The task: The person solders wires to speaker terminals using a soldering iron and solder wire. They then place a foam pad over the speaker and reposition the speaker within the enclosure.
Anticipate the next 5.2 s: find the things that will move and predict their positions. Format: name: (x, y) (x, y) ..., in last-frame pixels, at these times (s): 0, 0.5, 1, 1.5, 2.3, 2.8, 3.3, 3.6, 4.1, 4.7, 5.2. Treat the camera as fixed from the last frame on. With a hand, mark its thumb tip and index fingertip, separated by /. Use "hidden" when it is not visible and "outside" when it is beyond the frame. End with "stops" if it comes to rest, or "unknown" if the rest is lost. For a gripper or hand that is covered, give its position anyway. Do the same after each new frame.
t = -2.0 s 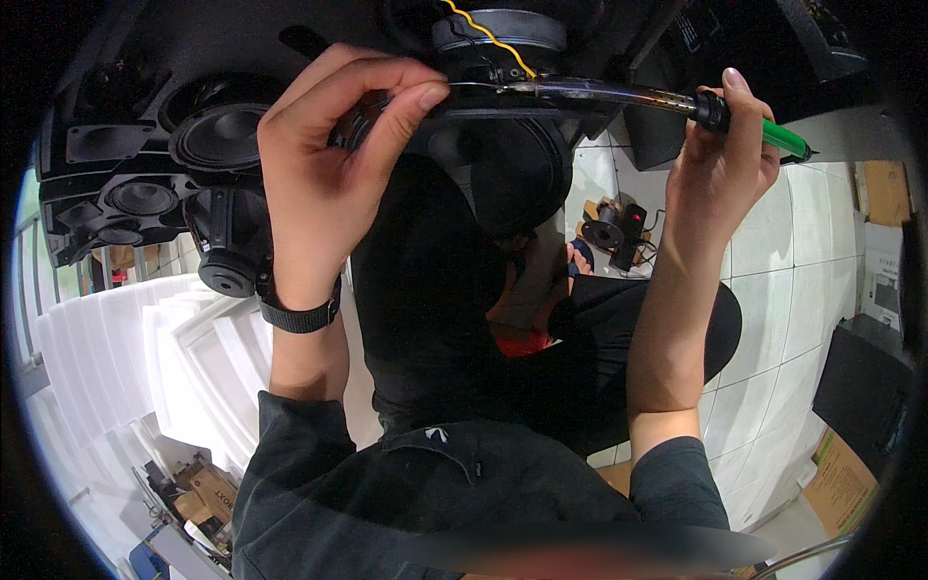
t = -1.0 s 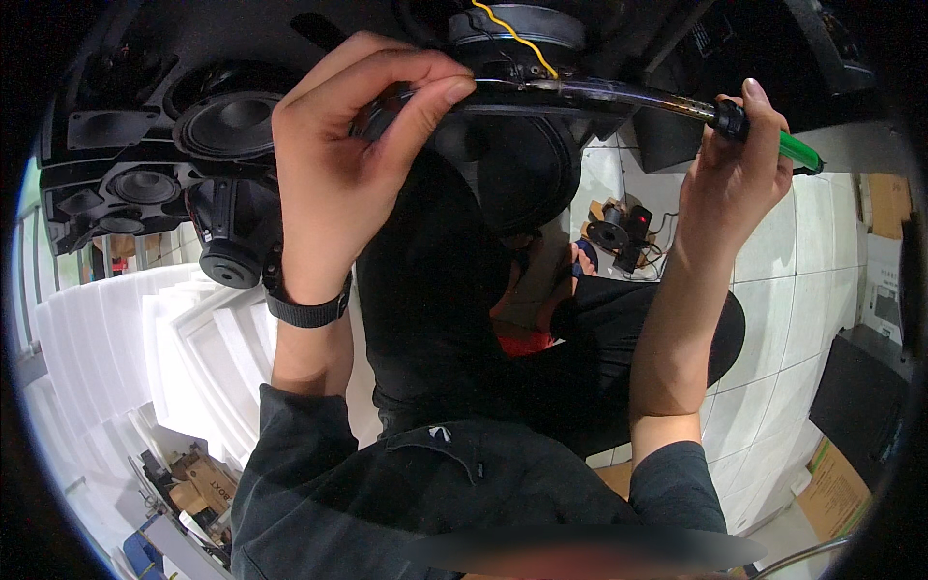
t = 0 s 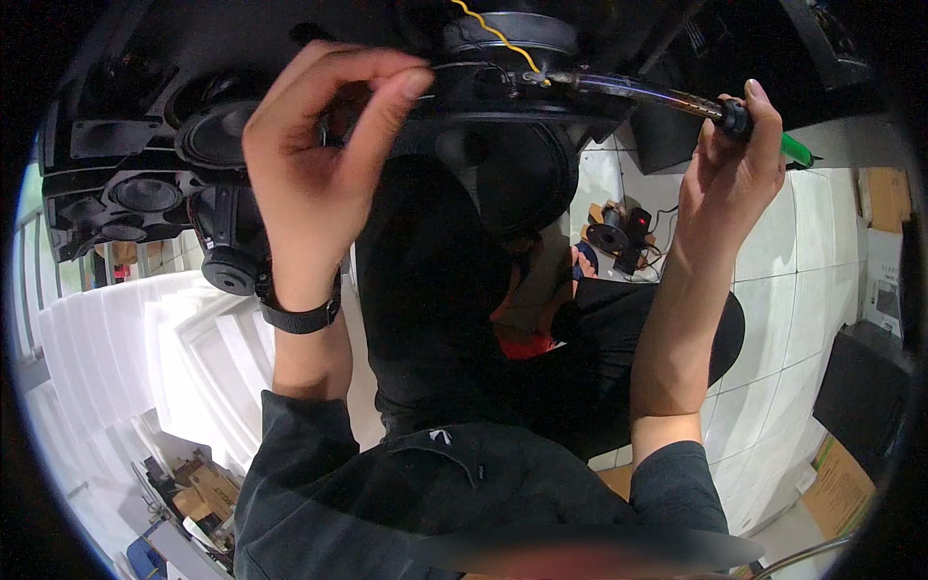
green-handled soldering iron: (702, 107) (780, 191) (775, 242) (780, 254) (768, 228) (742, 102) (699, 104) (684, 99) (684, 101) (764, 113) (783, 227)
length of solder wire: (435, 67) (333, 308) (356, 267) (355, 283) (371, 284) (367, 298) (356, 293) (368, 297) (371, 298) (361, 298) (336, 234)
left hand: (410, 84)/(405, 69) (305, 290)/(314, 278) (342, 261)/(345, 262) (324, 249)/(327, 253) (349, 247)/(347, 249) (357, 246)/(361, 253) (324, 258)/(327, 266) (338, 257)/(341, 263) (338, 257)/(340, 266) (330, 257)/(334, 265) (317, 250)/(323, 245)
right hand: (761, 108)/(742, 86) (821, 191)/(806, 183) (805, 254)/(791, 243) (807, 262)/(790, 253) (806, 243)/(786, 235) (810, 116)/(778, 108) (769, 93)/(747, 99) (756, 89)/(737, 99) (751, 85)/(735, 95) (824, 126)/(803, 125) (821, 252)/(798, 240)

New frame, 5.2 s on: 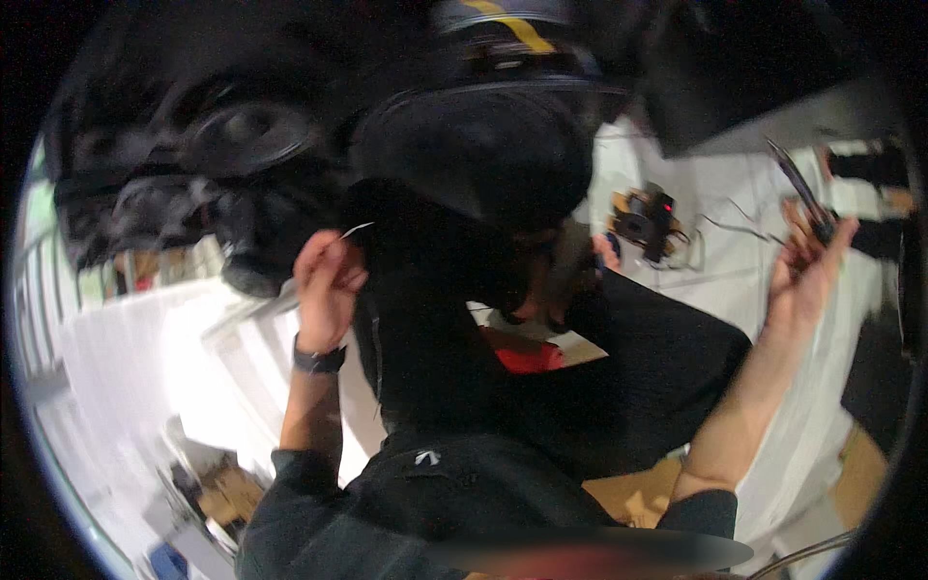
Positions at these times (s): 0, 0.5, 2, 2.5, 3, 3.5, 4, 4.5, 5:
green-handled soldering iron: (811, 203) (831, 233) (715, 351) (692, 284) (664, 266) (640, 253) (636, 267) stops
length of solder wire: (349, 232) (233, 273) hidden hidden hidden hidden hidden hidden hidden
left hand: (331, 249)/(337, 244) (201, 244)/(208, 276) unknown
right hand: (850, 228)/(825, 216) (862, 223)/(838, 226) (684, 284)/(683, 283) (654, 261)/(656, 261) (633, 254)/(627, 241) (642, 243)/(626, 230) (631, 240)/(614, 235) (545, 206)/(595, 101) (277, 293)/(188, 199)

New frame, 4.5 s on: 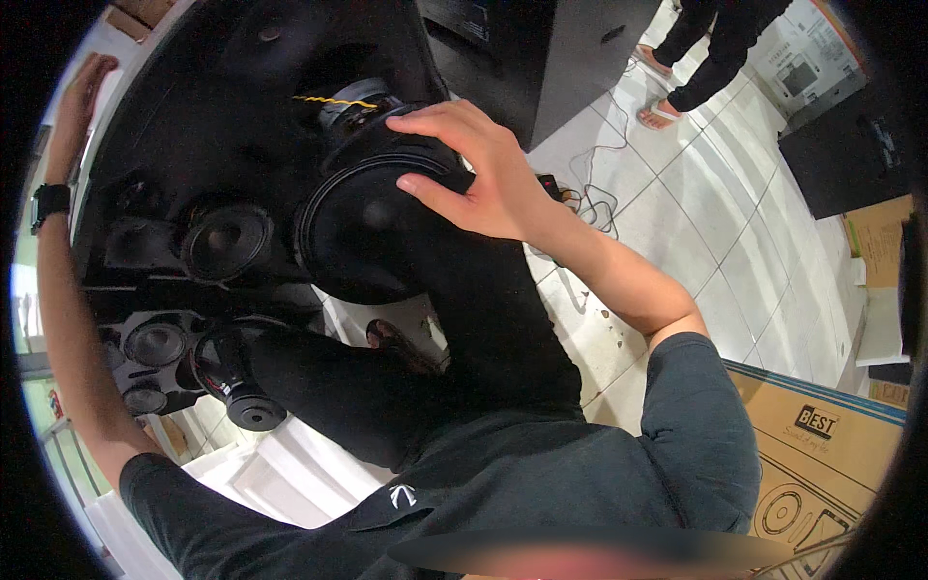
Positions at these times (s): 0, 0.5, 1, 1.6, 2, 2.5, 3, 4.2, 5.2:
small black speaker driver: (226, 242) (226, 242) (226, 242) (226, 242) (238, 232) (248, 233) (251, 234) (245, 243) (235, 229)
right hand: (406, 181)/(396, 121) (290, 247)/(250, 196) (271, 295)/(214, 257) (250, 209)/(224, 185) (262, 198)/(242, 187) (298, 207)/(286, 197) (298, 211)/(283, 201) (414, 253)/(407, 220) (558, 250)/(547, 245)

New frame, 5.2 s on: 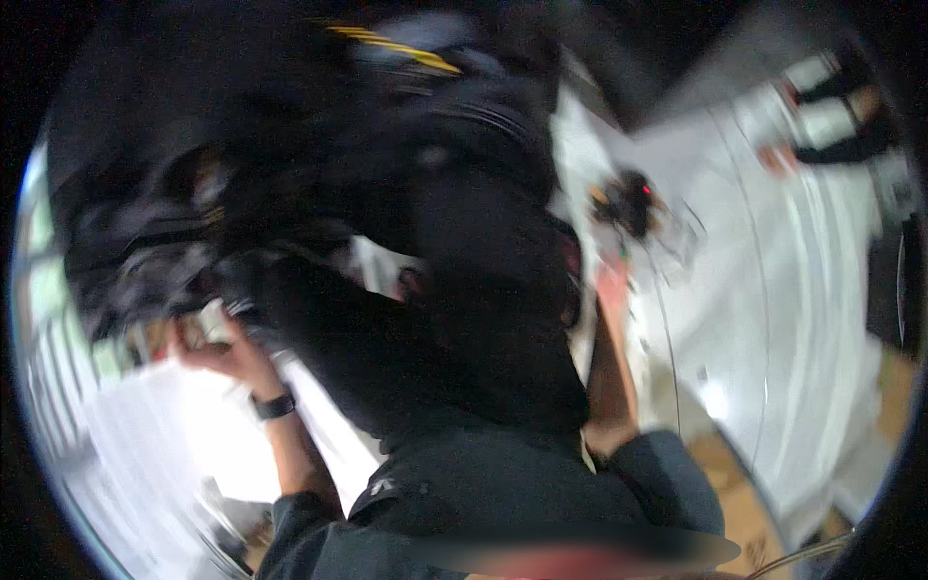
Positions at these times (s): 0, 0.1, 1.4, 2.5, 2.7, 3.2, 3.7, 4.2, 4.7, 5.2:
green-handled soldering iron: (622, 242) (626, 244) (344, 120) (381, 134) (354, 140) (350, 138) (334, 143) (336, 143) (350, 140) (349, 141)
length of solder wire: hidden hidden hidden (183, 247) (188, 245) (197, 234) (196, 234) (202, 232) stops
left hand: (216, 300)/(166, 321) (201, 307)/(148, 335) (59, 361)/(52, 346) (193, 244)/(190, 236) (197, 242)/(194, 232) (205, 234)/(201, 220) (204, 233)/(201, 219) (212, 230)/(209, 217) stops
right hand: (628, 265)/(619, 254) (634, 267)/(623, 259) (425, 90)/(386, 85) (369, 48)/(380, 37) (330, 66)/(344, 56) (335, 69)/(336, 84) (311, 82)/(312, 80) (312, 80)/(318, 79) (335, 72)/(340, 83) (333, 73)/(338, 85)

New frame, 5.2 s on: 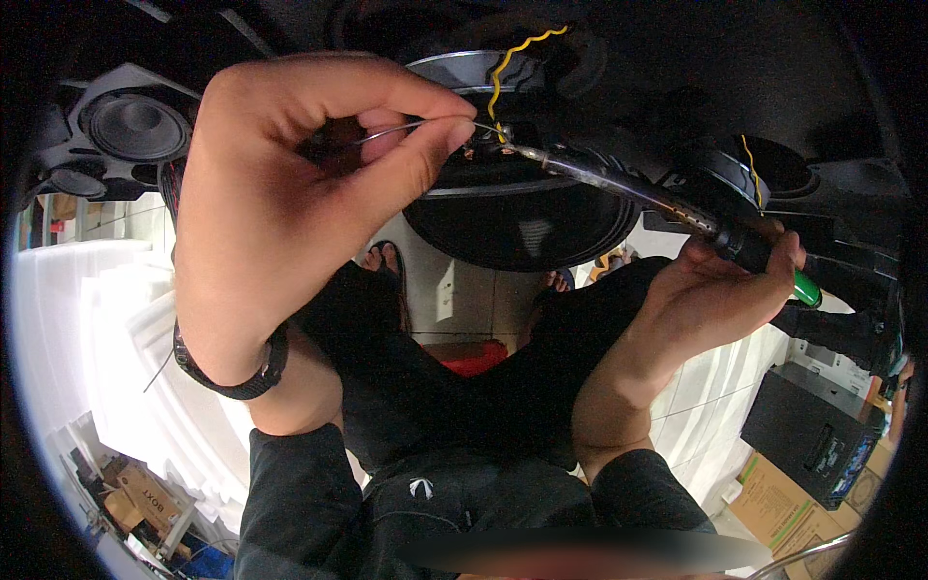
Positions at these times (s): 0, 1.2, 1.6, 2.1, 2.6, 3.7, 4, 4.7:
length of solder wire: (394, 129) (402, 139) (405, 141) (404, 141) (403, 143) (342, 125) (355, 132) (369, 138)
left hand: (429, 142)/(448, 114) (433, 156)/(449, 124) (438, 154)/(452, 127) (440, 158)/(454, 126) (435, 160)/(454, 126) (380, 148)/(394, 117) (395, 152)/(412, 126) (409, 163)/(422, 132)

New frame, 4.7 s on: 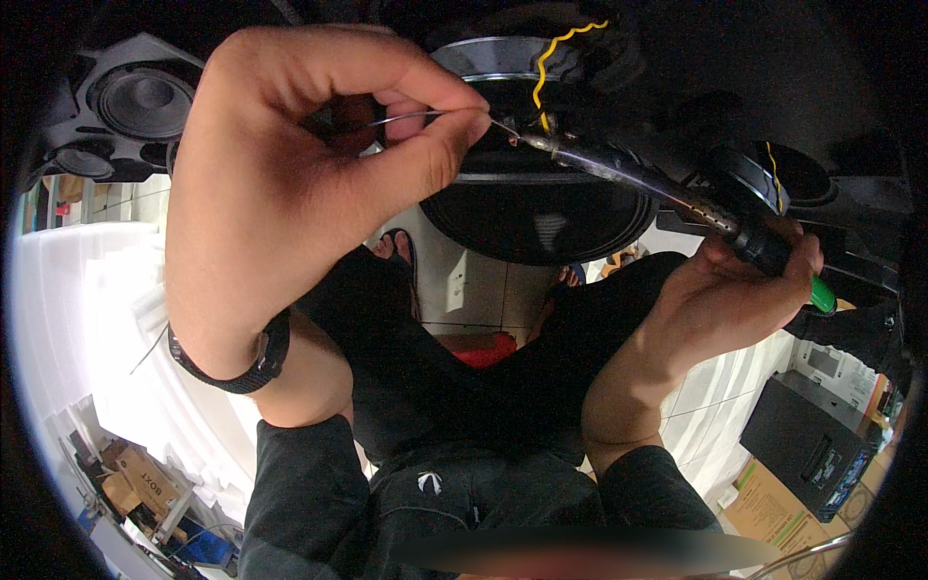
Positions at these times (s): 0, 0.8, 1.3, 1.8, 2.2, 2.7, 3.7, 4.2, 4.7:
length of solder wire: (409, 115) (409, 115) (408, 117) (412, 120) (416, 124) (422, 126) (424, 115) (416, 97) (431, 114)
left hand: (449, 143)/(465, 112) (443, 143)/(457, 111) (454, 148)/(469, 114) (451, 151)/(462, 114) (467, 154)/(478, 119) (476, 148)/(493, 111) (422, 148)/(471, 110) (377, 121)/(413, 63) (399, 136)/(425, 82)
right hand: (802, 245)/(788, 234) (802, 237)/(784, 228) (803, 240)/(792, 230) (800, 238)/(789, 228) (800, 241)/(792, 226) (816, 262)/(795, 218) (806, 251)/(796, 237) (808, 243)/(792, 234) (808, 241)/(797, 231)

